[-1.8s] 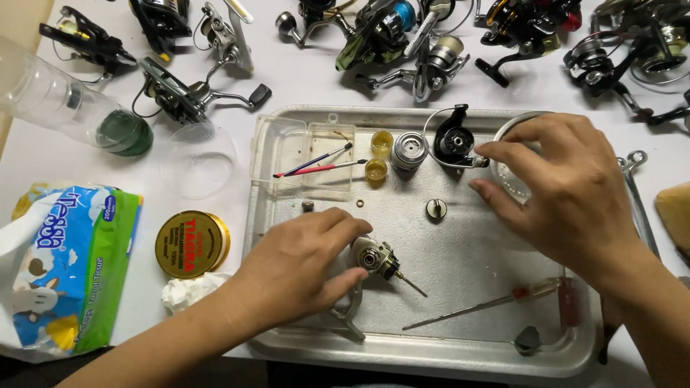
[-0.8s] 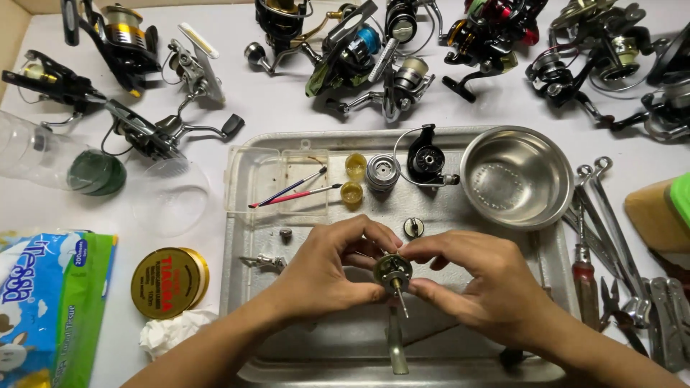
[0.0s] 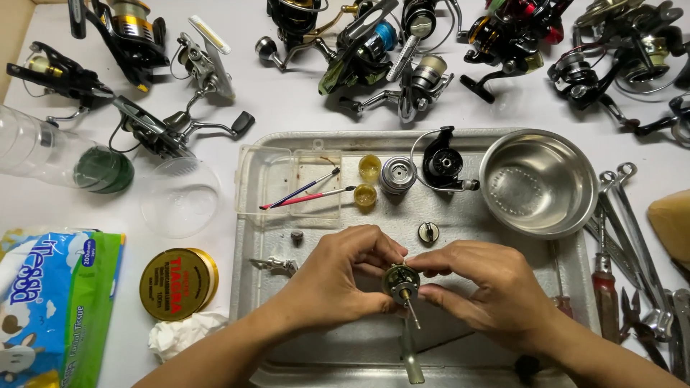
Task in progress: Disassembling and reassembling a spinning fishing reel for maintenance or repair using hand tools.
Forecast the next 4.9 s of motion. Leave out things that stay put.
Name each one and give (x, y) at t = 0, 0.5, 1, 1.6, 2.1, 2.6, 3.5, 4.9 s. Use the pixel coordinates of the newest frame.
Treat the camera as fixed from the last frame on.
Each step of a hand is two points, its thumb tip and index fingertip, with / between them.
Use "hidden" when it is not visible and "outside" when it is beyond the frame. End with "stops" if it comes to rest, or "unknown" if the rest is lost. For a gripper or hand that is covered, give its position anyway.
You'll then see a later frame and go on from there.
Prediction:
olive-metal spinning reel body with shaft: (400, 281) (400, 282) (399, 283) (391, 266) (404, 254) (413, 259) (399, 281) (352, 241)
long screwdriver with yellowish handle and red collar: (444, 342) (444, 342) (444, 342) (444, 342) (444, 342) (444, 342) (444, 342) (495, 326)
left hand: (406, 307)/(399, 267) (405, 302)/(399, 269) (403, 303)/(400, 268) (407, 291)/(386, 250) (410, 287)/(379, 253) (386, 257)/(388, 254) (392, 282)/(422, 264) (329, 238)/(373, 224)
right hand: (418, 293)/(410, 266) (416, 294)/(411, 267) (417, 294)/(412, 267) (427, 277)/(417, 258) (434, 280)/(426, 268) (443, 273)/(431, 260) (435, 288)/(419, 275) (517, 326)/(521, 309)

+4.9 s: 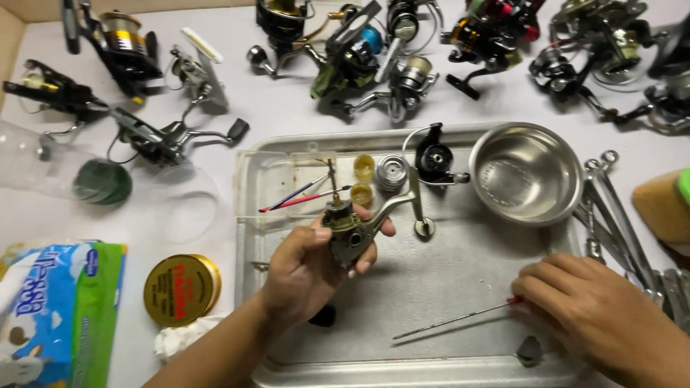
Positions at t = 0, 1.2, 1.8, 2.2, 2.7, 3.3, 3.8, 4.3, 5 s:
olive-metal spinning reel body with shaft: (348, 234) (336, 226) (335, 231) (336, 229) (327, 219) (290, 211) (306, 219) (300, 214) (299, 219)
long screwdriver with yellowish handle and red collar: (491, 309) (477, 291) (461, 288) (459, 289) (462, 274) (449, 276) (439, 297) (434, 297) (434, 297)
left hand: (326, 233)/(368, 218) (327, 250)/(351, 213) (331, 259)/(355, 214) (331, 252)/(356, 217) (323, 241)/(344, 211) (281, 226)/(302, 195) (283, 235)/(311, 199) (280, 230)/(312, 200) (267, 224)/(315, 200)
right hand: (514, 310)/(516, 294) (520, 306)/(503, 295) (497, 306)/(480, 297) (495, 320)/(481, 275) (476, 289)/(492, 257) (471, 288)/(470, 277) (450, 299)/(460, 299) (539, 319)/(555, 289) (544, 296)/(554, 276)

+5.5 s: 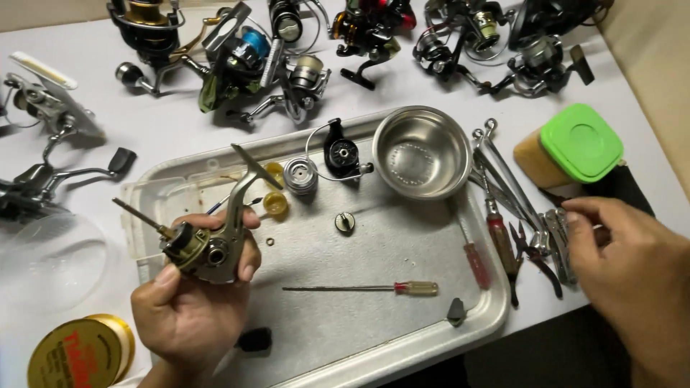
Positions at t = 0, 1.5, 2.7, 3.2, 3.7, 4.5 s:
olive-metal spinning reel body with shaft: (207, 253) (229, 256) (243, 255) (225, 257) (203, 256) (206, 257)
thick screwdriver with worn red handle and metal collar: (494, 216) (365, 302) (323, 319) (333, 296) (549, 206) (498, 215)
left hand: (175, 276)/(216, 230) (223, 280)/(249, 237) (238, 280)/(260, 241) (217, 280)/(242, 241) (169, 280)/(211, 236) (175, 282)/(213, 239)
right hand: (576, 215)/(568, 203) (410, 302)/(380, 263) (380, 298)/(358, 276) (402, 298)/(382, 267) (563, 220)/(559, 202) (501, 223)/(515, 198)

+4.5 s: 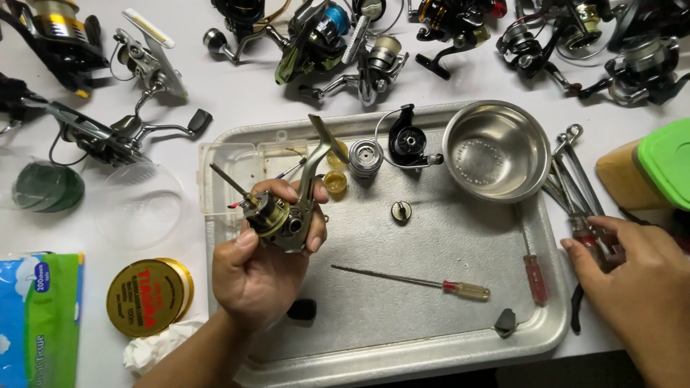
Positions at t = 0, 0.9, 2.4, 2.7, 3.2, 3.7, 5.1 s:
olive-metal spinning reel body with shaft: (282, 221) (280, 223) (281, 223) (280, 225) (283, 227) (281, 220) (225, 164)
thick screwdriver with worn red handle and metal collar: (582, 231) (544, 233) stops
thin screwdriver with translucent red handle: (530, 260) (532, 264) (411, 255) (409, 256) (404, 268) (386, 255) (350, 183)
left hand: (254, 240)/(291, 205) (248, 231)/(296, 206) (271, 243)/(298, 207) (275, 250)/(295, 207) (275, 250)/(294, 207) (276, 242)/(292, 202) (220, 184)/(233, 143)
right hand: (572, 241)/(595, 217) (526, 273)/(548, 269) (427, 254)/(424, 283) (419, 254)/(422, 291) (407, 285)/(426, 277) (378, 260)/(398, 237) (354, 190)/(364, 183)

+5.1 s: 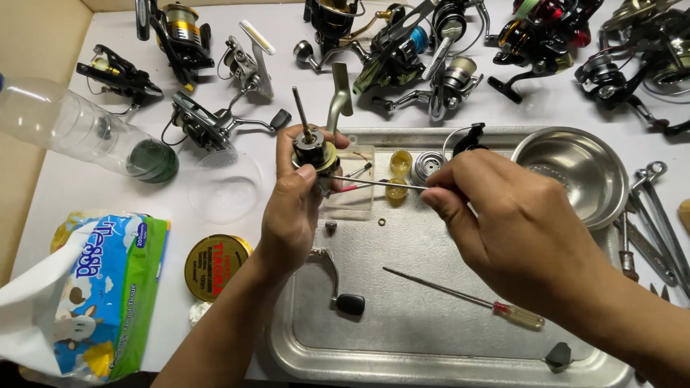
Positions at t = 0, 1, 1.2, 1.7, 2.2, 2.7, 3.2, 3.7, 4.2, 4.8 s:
olive-metal spinning reel body with shaft: (315, 157) (359, 184) (364, 187) (358, 182) (361, 185) (367, 192) (355, 187) stops
thin screwdriver with translucent red handle: (425, 189) (448, 215) (450, 215) (446, 216) (441, 216) (436, 220) (433, 230) (432, 229) (444, 226) (453, 230)
left hand: (309, 174)/(324, 140) (358, 205)/(369, 168) (361, 205)/(374, 163) (355, 199)/(368, 165) (356, 203)/(370, 164) (364, 209)/(375, 168) (348, 203)/(368, 171) (351, 209)/(372, 174) (352, 208)/(370, 172) (352, 208)/(368, 170)
right hand: (430, 194)/(438, 190) (453, 218)/(453, 222) (450, 215)/(453, 223) (447, 215)/(451, 220) (444, 216)/(447, 218) (434, 224)/(437, 226) (428, 236)/(428, 242) (427, 234)/(427, 240) (438, 241)/(456, 238) (456, 242)/(458, 237)

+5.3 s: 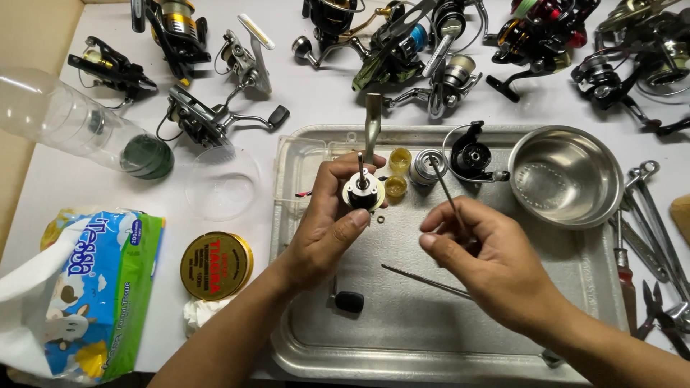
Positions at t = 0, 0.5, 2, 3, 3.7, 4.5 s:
olive-metal spinning reel body with shaft: (363, 193) (382, 211) (310, 193) (330, 204) (330, 204) (340, 206)
thin screwdriver with translucent red handle: (457, 213) (440, 211) (458, 237) (449, 244) stops
left hand: (362, 215)/(370, 172) (385, 237)/(384, 183) (281, 200)/(328, 172) (308, 215)/(353, 190) (310, 214)/(354, 189) (327, 220)/(362, 190)
right hand: (423, 239)/(423, 234) (400, 227)/(399, 228) (475, 260)/(461, 235) (459, 264)/(446, 239) (458, 260)/(450, 239) (454, 261)/(457, 238)

